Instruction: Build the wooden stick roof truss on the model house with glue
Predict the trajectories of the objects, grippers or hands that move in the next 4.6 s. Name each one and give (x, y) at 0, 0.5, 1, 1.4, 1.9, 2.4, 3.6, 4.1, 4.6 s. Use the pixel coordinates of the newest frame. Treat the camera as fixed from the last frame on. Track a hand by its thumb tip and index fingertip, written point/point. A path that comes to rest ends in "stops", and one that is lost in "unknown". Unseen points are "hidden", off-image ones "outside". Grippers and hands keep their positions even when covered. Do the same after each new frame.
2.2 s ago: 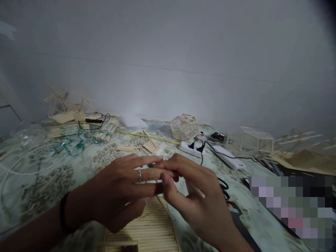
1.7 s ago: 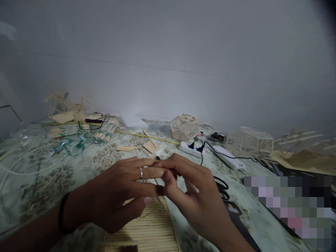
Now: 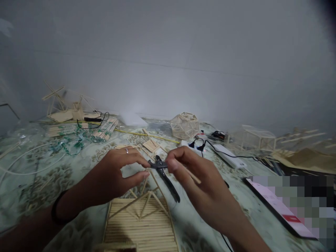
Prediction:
short wooden stick: (185, 168) (166, 165) (174, 153) (173, 157) (206, 189) (198, 206) (195, 205) (190, 205) (182, 204)
left hand: (147, 171)/(150, 169) (148, 170)/(148, 175) (120, 149)/(122, 145) (121, 149)/(126, 156) (118, 192)/(126, 193) unknown
right hand: (169, 159)/(166, 168) (155, 196)/(155, 158) (166, 172)/(165, 150) (170, 171)/(163, 155) (217, 205)/(193, 182) (211, 220)/(190, 203) (204, 216)/(189, 205) (196, 219)/(183, 205) (183, 214)/(176, 204)

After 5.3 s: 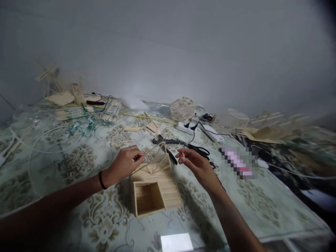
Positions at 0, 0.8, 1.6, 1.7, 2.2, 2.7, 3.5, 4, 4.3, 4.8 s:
short wooden stick: (183, 152) (187, 143) (174, 145) (176, 143) (175, 144) (179, 144) stops
left hand: (141, 155)/(144, 159) (144, 154)/(138, 161) (127, 142)/(124, 145) (125, 140)/(122, 143) (138, 135)/(135, 137) (143, 158)/(145, 161) (153, 170)/(148, 165) (149, 166)/(148, 168) (147, 165)/(148, 168) (145, 162)/(143, 167)
right hand: (179, 157)/(177, 152) (186, 149)/(179, 145) (173, 154)/(169, 154) (174, 152)/(171, 152) (174, 152)/(171, 152) (178, 151)/(175, 152) (181, 153)/(176, 154) (176, 155)/(173, 154) (177, 154)/(176, 153) (179, 153)/(177, 154)

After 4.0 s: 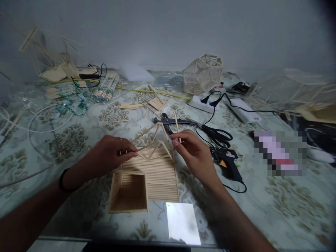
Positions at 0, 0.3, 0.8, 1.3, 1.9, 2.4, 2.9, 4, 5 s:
left hand: (135, 153)/(135, 155) (132, 152)/(134, 155) (129, 149)/(127, 154) (131, 123)/(127, 128) (142, 126)/(137, 130) (119, 103)/(116, 105) (96, 95)/(99, 95) (150, 158)/(140, 156) (141, 156)/(142, 161)
right hand: (173, 141)/(169, 139) (174, 139)/(173, 138) (177, 138)/(175, 138) (178, 137)/(177, 138) (179, 136)/(176, 138) (180, 135)/(177, 138) (179, 137)/(176, 139) (177, 137)/(174, 139) (170, 146)/(167, 143)

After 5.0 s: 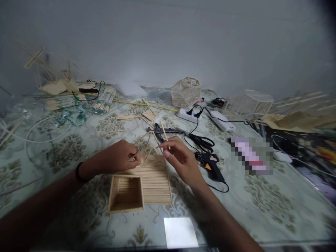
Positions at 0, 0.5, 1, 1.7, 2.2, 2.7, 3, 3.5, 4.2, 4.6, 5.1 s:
short wooden stick: (164, 133) (154, 133) (158, 130) (159, 124) (161, 122) (166, 116) (164, 107) (171, 102) (166, 103) (172, 101) (180, 103)
left hand: (137, 162)/(138, 166) (136, 163)/(137, 168) (139, 156)/(128, 163) (143, 147)/(144, 152) (146, 152)/(153, 149) (146, 153)/(155, 141) (152, 139)/(155, 139) (154, 125)/(156, 124) (149, 118)/(149, 113) (130, 106)/(131, 106) (119, 101)/(114, 113)
right hand: (162, 150)/(159, 148) (146, 150)/(148, 152) (149, 150)/(148, 153) (152, 143)/(148, 146) (151, 142)/(149, 143) (154, 135)/(148, 136) (152, 130)/(152, 132) (160, 125)/(160, 129) (155, 126)/(145, 119) (163, 122)/(153, 109) (168, 121)/(163, 104)

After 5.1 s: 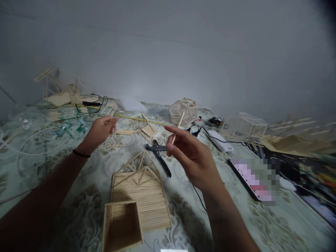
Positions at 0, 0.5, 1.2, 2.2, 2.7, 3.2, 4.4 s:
short wooden stick: (178, 128) (168, 129) (147, 138) (137, 152) (140, 154) (153, 140) (145, 161)
left hand: (120, 118)/(114, 129) (121, 131)/(117, 130) (122, 129)/(121, 128) (130, 151)/(126, 152) (100, 164)/(105, 154) (108, 161)/(116, 146) (144, 173)/(146, 147)
right hand: (167, 144)/(163, 127) (171, 142)/(164, 143) (153, 144)/(154, 146) (146, 152)/(145, 156) (145, 155)/(146, 161) (158, 143)/(157, 142) (138, 182)/(139, 140)

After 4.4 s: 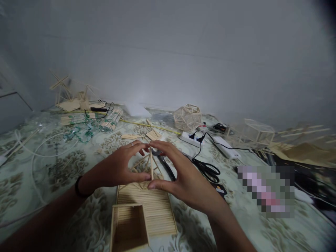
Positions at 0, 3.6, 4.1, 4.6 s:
pack of wrapped wooden chopsticks: (77, 118) (68, 128) (59, 118) (87, 111)
left hand: (150, 176)/(152, 151) (69, 124)/(66, 121) (64, 116)/(64, 117) (91, 113)/(100, 118)

